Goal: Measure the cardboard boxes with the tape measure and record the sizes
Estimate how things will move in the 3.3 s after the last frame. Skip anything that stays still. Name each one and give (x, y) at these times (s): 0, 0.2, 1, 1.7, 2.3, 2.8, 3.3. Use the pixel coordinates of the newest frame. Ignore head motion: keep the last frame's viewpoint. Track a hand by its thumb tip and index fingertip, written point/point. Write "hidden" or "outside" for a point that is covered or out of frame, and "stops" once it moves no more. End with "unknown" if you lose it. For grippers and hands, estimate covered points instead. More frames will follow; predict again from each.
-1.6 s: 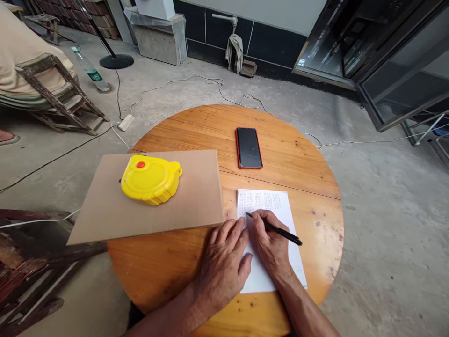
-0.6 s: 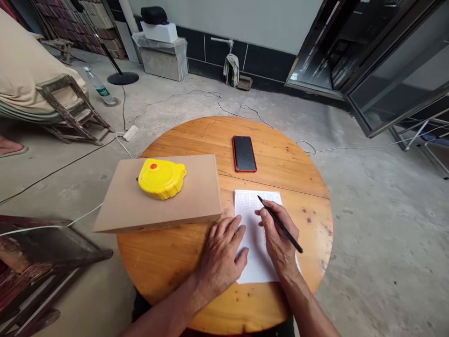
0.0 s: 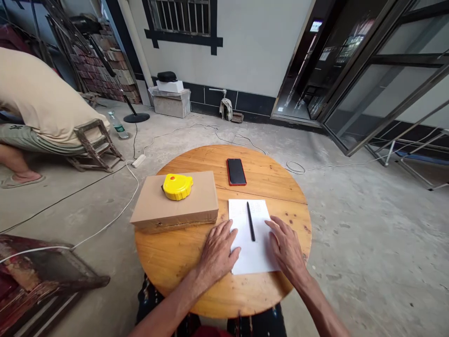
yellow tape measure: (177, 186) (177, 186) (177, 186) (177, 185) (233, 172) (230, 205) (241, 243)
brown cardboard box: (176, 201) (176, 201) (176, 201) (176, 201) (176, 201) (180, 211) (180, 219)
left hand: (236, 248)/(239, 232) (235, 259)/(238, 240) (235, 268)/(237, 247) (243, 279)/(239, 252) (130, 215)/(117, 203) (146, 235)/(135, 213) (136, 261)/(121, 247)
right hand: (275, 235)/(265, 223) (283, 257)/(279, 243) (274, 258)/(267, 247) (175, 197)/(177, 170) (231, 165)/(230, 168) (232, 200)/(227, 191) (236, 250)/(234, 228)

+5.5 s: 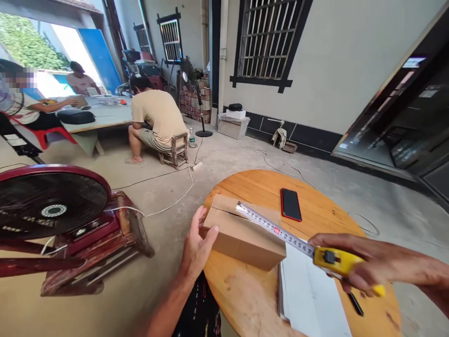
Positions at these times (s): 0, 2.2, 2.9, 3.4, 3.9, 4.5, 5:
yellow tape measure: (340, 264) hidden outside (317, 293) (291, 232) (276, 325) (268, 333)
left hand: (215, 224)/(203, 206) (222, 238)/(219, 217) (223, 238)/(220, 217) (219, 244)/(206, 219) (214, 235)/(209, 219) stops

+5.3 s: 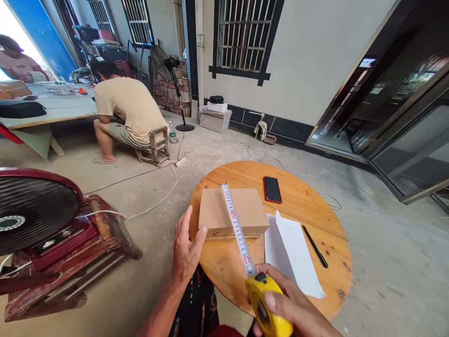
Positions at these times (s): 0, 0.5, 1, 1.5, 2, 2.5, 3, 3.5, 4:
black pen: (315, 245) (315, 245) (315, 245) (315, 245) (315, 245) (315, 245) (315, 245) (313, 241) (352, 263)
yellow tape measure: (267, 304) outside (242, 287) (223, 201) (227, 197) stops
left hand: (203, 224)/(192, 206) (196, 233)/(193, 224) (232, 265)/(235, 256) (220, 258)/(214, 245) (247, 259)/(240, 252) (246, 244)/(239, 239) (261, 254)/(260, 249) (268, 261)/(274, 256) (270, 264)/(276, 259)
right hand: (265, 293)/(251, 276) outside/(261, 302) (241, 316)/(235, 264) (225, 212)/(227, 197) (411, 235)/(397, 226) (285, 272)/(278, 257) (274, 272)/(272, 256) (322, 248)/(319, 249) (349, 268)/(341, 254)

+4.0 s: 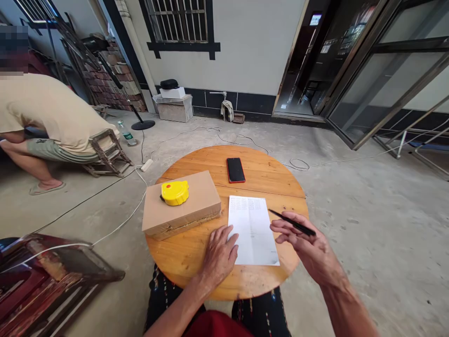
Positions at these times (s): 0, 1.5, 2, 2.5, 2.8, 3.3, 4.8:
black pen: (293, 223) (256, 216) (255, 216) (255, 216) (255, 216) (257, 217) (259, 216)
left hand: (233, 245)/(239, 237) (237, 236)/(241, 225) stops
right hand: (288, 230)/(283, 217) (241, 210)/(241, 216) (241, 210)/(240, 216) (240, 211)/(240, 217) (240, 211)/(241, 217) stops

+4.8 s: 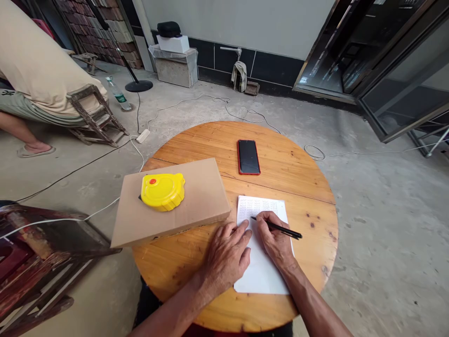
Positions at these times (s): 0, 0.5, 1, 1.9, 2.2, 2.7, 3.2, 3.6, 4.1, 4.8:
black pen: (278, 227) (274, 227) (274, 227) (277, 226) (276, 226) (280, 226) (279, 225) (278, 225) (279, 226) (266, 230)
right hand: (259, 217)/(257, 223) (257, 218)/(255, 224) (257, 218)/(255, 225) (259, 217)/(258, 223) (259, 218)/(257, 225) (261, 218)/(260, 225) (260, 217)/(259, 223) (260, 217)/(259, 224) (261, 217)/(260, 224) (269, 223)/(257, 209)

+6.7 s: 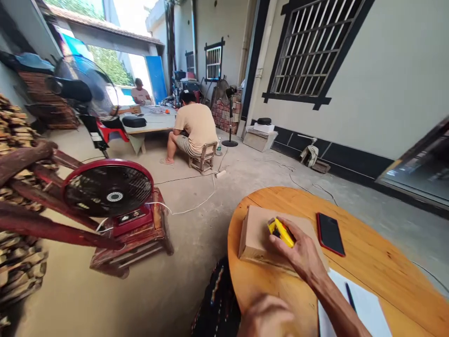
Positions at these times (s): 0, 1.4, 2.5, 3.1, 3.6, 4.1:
yellow tape measure: (281, 233) outside outside outside (380, 309) (356, 274)
brown cardboard box: (275, 242) (275, 242) (272, 276) (280, 259) (282, 262) (282, 263)
left hand: outside/(292, 318) (246, 255)/(241, 249) (233, 265)/(231, 241) (252, 245)/(242, 231) (250, 243)/(243, 227) (249, 241)/(241, 226)
right hand: (271, 235)/(274, 220) outside outside outside/(342, 313) (349, 281)/(335, 269) (331, 262)/(324, 265)

